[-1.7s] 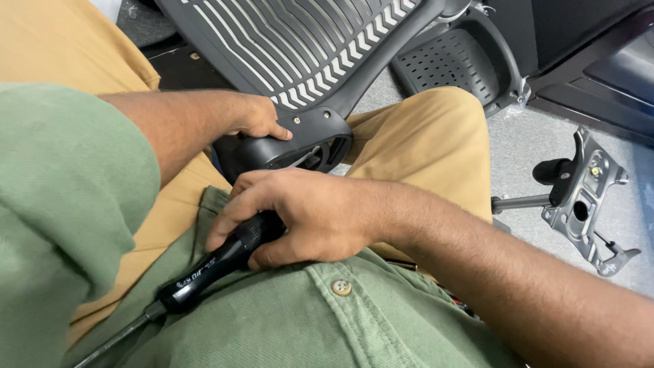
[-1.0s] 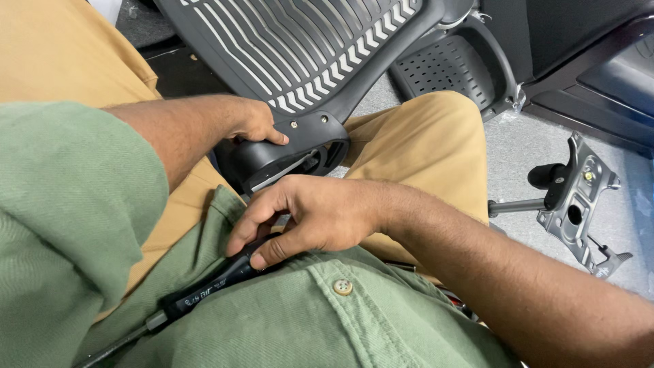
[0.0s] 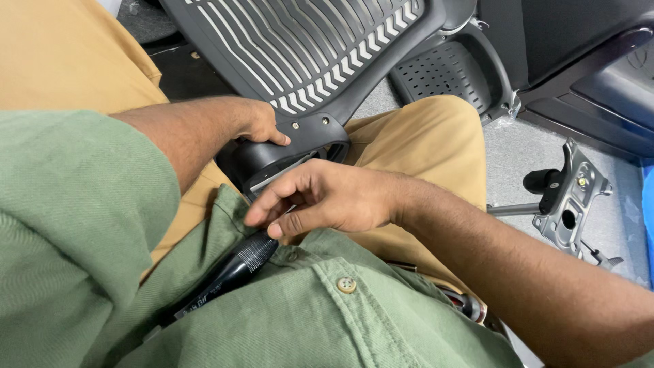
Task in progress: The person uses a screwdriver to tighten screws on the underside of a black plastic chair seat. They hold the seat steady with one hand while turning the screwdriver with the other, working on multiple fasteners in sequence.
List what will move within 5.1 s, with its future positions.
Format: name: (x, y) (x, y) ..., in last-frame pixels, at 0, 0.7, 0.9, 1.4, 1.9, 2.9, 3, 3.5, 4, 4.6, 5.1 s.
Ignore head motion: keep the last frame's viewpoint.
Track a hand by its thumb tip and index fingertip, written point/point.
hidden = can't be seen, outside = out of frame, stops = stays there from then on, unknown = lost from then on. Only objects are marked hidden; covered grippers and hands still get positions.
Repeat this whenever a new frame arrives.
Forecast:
large black-handled screwdriver: (202, 297) (168, 314) (172, 309) stops
brass-colored bolt: (403, 266) (403, 266) (403, 266) (403, 266) (403, 266) (403, 266) (403, 266) (398, 257) (394, 249) (292, 82) (292, 82)
right hand: (277, 234)/(251, 224) (231, 280)/(207, 268) (252, 248)/(233, 241) (388, 260)/(393, 257) (453, 300)/(443, 294) (434, 281)/(437, 276) (416, 274)/(413, 257) (408, 281)/(382, 258) (396, 268)/(386, 241) (328, 141)/(326, 127) (364, 240)/(372, 239)

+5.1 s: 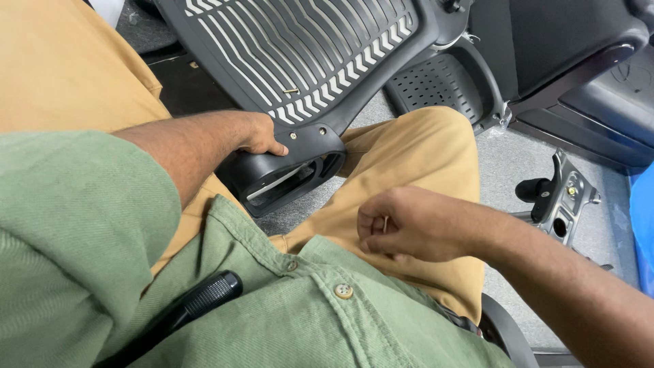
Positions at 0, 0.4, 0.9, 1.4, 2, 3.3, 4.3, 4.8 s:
small red and black screwdriver: (457, 320) (457, 320) (457, 320) (457, 320) (461, 321) (354, 147) (355, 125) (350, 109)
right hand: (363, 250)/(372, 248) (398, 291)/(393, 286) (396, 292)/(387, 282) (390, 278)/(380, 293) (387, 287)/(395, 286) (365, 154)/(359, 159) (366, 121)/(372, 138) (361, 125)/(354, 113)

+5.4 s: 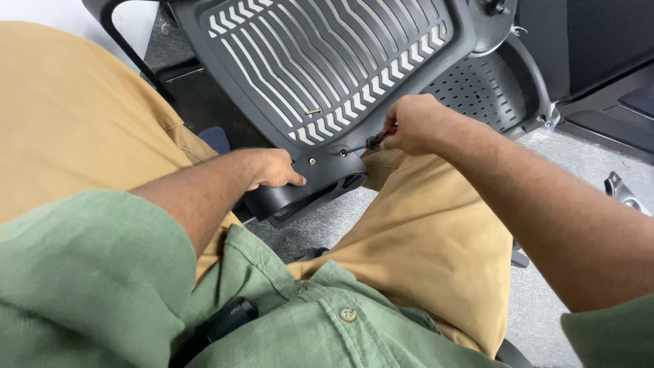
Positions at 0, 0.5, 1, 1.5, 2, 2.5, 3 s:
small red and black screwdriver: (379, 138) (372, 138) (370, 137) (372, 138) (345, 143) (368, 125) (363, 130)
black slotted plastic chair seat with armrests: (327, 70) (322, 68) (321, 64) (321, 61) (316, 59) stops
right hand: (387, 148)/(394, 134) (374, 136)/(388, 124) (374, 130)/(387, 133) (377, 142)/(377, 136) (355, 162)/(361, 153) (367, 135)/(381, 119) (366, 134)/(378, 126)

